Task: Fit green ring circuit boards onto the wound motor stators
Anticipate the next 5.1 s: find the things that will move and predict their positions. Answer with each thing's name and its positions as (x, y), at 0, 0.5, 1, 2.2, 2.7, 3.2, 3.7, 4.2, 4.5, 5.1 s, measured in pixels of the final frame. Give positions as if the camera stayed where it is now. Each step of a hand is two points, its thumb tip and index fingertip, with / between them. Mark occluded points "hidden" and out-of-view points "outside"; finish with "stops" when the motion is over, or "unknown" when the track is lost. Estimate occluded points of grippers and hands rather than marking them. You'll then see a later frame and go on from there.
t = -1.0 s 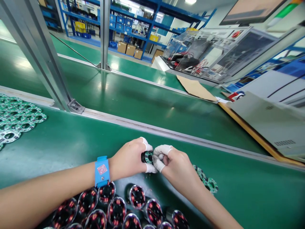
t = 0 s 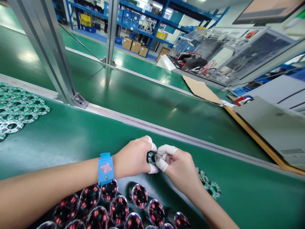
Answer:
wound motor stator: (150, 157) (149, 157) (149, 160) (150, 164) (148, 165) (149, 166) (147, 163) (150, 165) (151, 167) (148, 154)
green ring circuit board: (152, 157) (153, 158) (152, 158) hidden hidden hidden hidden hidden hidden (162, 162)
left hand: (155, 168)/(153, 160) (158, 173)/(152, 162) (145, 158)/(149, 155) (142, 163)/(146, 164) (143, 167)/(145, 165) (139, 163)/(144, 166) (140, 164)/(146, 165) (151, 168)/(148, 164) (152, 173)/(147, 168) (154, 171)/(153, 151)
right hand: (159, 159)/(160, 162) (160, 158)/(160, 161) (149, 163)/(153, 161) (147, 170)/(144, 162) (146, 175)/(143, 164) (147, 176)/(143, 166) (147, 173)/(145, 167) (146, 168)/(145, 167) (149, 171)/(148, 174) (162, 160)/(155, 158)

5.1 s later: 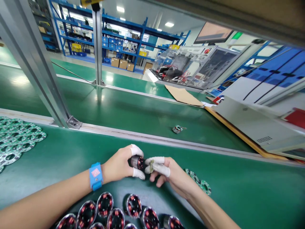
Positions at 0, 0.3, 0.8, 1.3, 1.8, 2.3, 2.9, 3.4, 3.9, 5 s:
wound motor stator: (137, 163) (130, 154) stops
green ring circuit board: (150, 168) (164, 152) (155, 162) (146, 161) (148, 161) (149, 164) (149, 166) (148, 163) (147, 162) (146, 167)
left hand: (144, 178)/(142, 160) (134, 163)/(139, 148) (151, 169)/(157, 152) (147, 166)/(147, 157) (155, 174)/(148, 157) (157, 180)/(149, 159) (158, 183)/(149, 160) (156, 179)/(146, 157) (156, 178)/(146, 158) (149, 177)/(154, 166)
right hand: (148, 166)/(144, 166) (166, 147)/(154, 147) (161, 162)/(146, 154) (149, 161)/(150, 161) (151, 157)/(150, 158) (150, 161)/(148, 164) (153, 162)/(148, 166) (150, 159)/(148, 162) (147, 161)/(148, 163) (149, 166)/(156, 172)

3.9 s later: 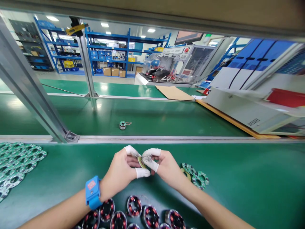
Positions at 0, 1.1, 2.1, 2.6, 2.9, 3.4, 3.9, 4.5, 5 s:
green ring circuit board: (142, 163) (142, 168) (143, 162) (141, 163) (140, 164) (140, 160) (146, 161) (148, 162) (149, 163)
stator with green board fitted: (122, 125) (122, 125) (109, 127) (113, 128) (117, 130) (111, 126) (127, 132) (143, 151) (123, 129)
left hand: (150, 176)/(140, 159) (145, 177)/(148, 165) (112, 130)/(111, 123) (117, 131)/(117, 128) (121, 134)/(120, 129) (113, 129)/(114, 121) (131, 139)/(130, 129) (150, 163)/(149, 147) (124, 133)/(122, 126)
right hand: (141, 161)/(143, 164) (144, 166)/(151, 171) (145, 161)/(150, 166) (142, 163)/(149, 168) (141, 163)/(148, 168) (140, 159)/(144, 163) (149, 158)/(153, 165) (150, 150)/(150, 150) (151, 155)/(147, 154)

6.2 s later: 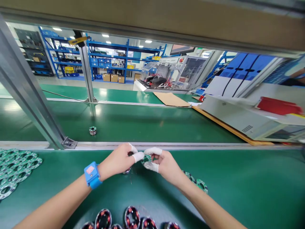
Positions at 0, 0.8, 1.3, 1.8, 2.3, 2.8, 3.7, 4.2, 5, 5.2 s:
wound motor stator: (127, 170) (132, 167) (129, 168) (129, 168) (128, 168) (128, 168) (134, 169) (109, 130) (97, 131) (97, 131)
green ring circuit board: (146, 159) (144, 154) (130, 162) (131, 163) (131, 164) (129, 165) (134, 166) (109, 128) (97, 129) (97, 129)
wound motor stator: (132, 217) (132, 217) (132, 217) (132, 217) (132, 217) (132, 217) (132, 217) (130, 213) (130, 171) (130, 170)
left hand: (140, 153)/(137, 159) (134, 175)/(131, 169) (139, 177)/(132, 171) (139, 175)/(132, 171) (138, 176)/(131, 171) (137, 177)/(131, 171) (135, 177)/(138, 173) (113, 131)/(111, 125) (131, 181)/(138, 168) (131, 179)/(138, 166)
right hand: (143, 165)/(143, 156) (145, 159)/(143, 150) (136, 170)/(132, 159) (139, 171)/(134, 160) (138, 171)/(134, 161) (136, 172)/(132, 160) (146, 174)/(141, 173) (138, 209)/(123, 205) (141, 180)/(132, 183) (136, 194)/(134, 197)

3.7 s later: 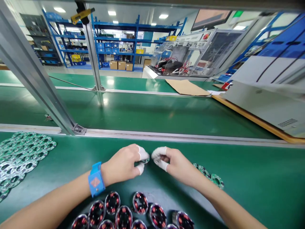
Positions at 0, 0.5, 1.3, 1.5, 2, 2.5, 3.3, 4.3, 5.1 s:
wound motor stator: (144, 160) (117, 118) (33, 116) stops
green ring circuit board: (145, 158) (117, 116) (33, 113) stops
wound motor stator: (140, 202) (138, 199) (139, 160) (138, 159) (141, 160) (142, 162) (139, 161) (137, 161) (146, 164)
green ring circuit board: (174, 161) (174, 161) (174, 161) (174, 161) (173, 156) (147, 155) (144, 157) (141, 160) (147, 161)
left hand: (143, 166)/(146, 162) (121, 120)/(119, 114) (139, 169)/(147, 157) (139, 167)/(147, 156) (133, 159)/(145, 145) (144, 154)/(143, 163) (147, 170)/(138, 159) (143, 166)/(137, 161) (142, 166)/(140, 172)
right hand: (155, 164)/(150, 163) (146, 196)/(131, 191) (150, 170)/(141, 171) (144, 183)/(142, 184) (176, 159)/(168, 156) (148, 161)/(145, 147) (146, 163)/(141, 150) (143, 163)/(140, 152) (146, 165)/(140, 153)

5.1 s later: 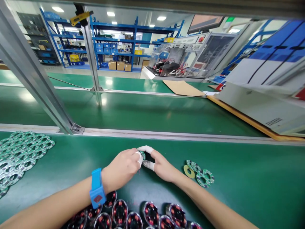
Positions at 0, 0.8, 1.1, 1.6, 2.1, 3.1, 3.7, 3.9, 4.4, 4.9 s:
wound motor stator: (142, 159) (116, 117) (75, 117) (75, 117) (75, 117) (75, 117) (75, 117) (75, 117) (75, 117) hidden
green ring circuit board: (142, 156) (116, 115) (74, 115) (74, 115) (74, 115) (74, 115) (74, 115) (74, 115) (74, 115) hidden
wound motor stator: (151, 213) (145, 179) (140, 156) (136, 157) (138, 157) (141, 162) (140, 162) (139, 158) (138, 162) (139, 162)
green ring circuit board: (189, 172) (189, 172) (189, 172) (189, 172) (189, 172) (166, 155) (147, 155) (149, 150) (142, 160) (142, 160)
left hand: (139, 162)/(136, 169) (120, 118)/(119, 116) (132, 163)/(139, 141) (140, 167)/(145, 156) (136, 163)/(139, 156) (139, 158)/(147, 149) (141, 152)/(141, 160) (146, 161)/(141, 157) (143, 171)/(135, 163) (143, 170)/(135, 163)
right hand: (142, 162)/(137, 151) (149, 181)/(137, 175) (145, 162)/(139, 150) (145, 159)/(138, 162) (143, 178)/(143, 180) (168, 163)/(162, 148) (147, 162)/(144, 148) (149, 158)/(146, 146) (146, 165)/(140, 155) (146, 164)/(141, 155)

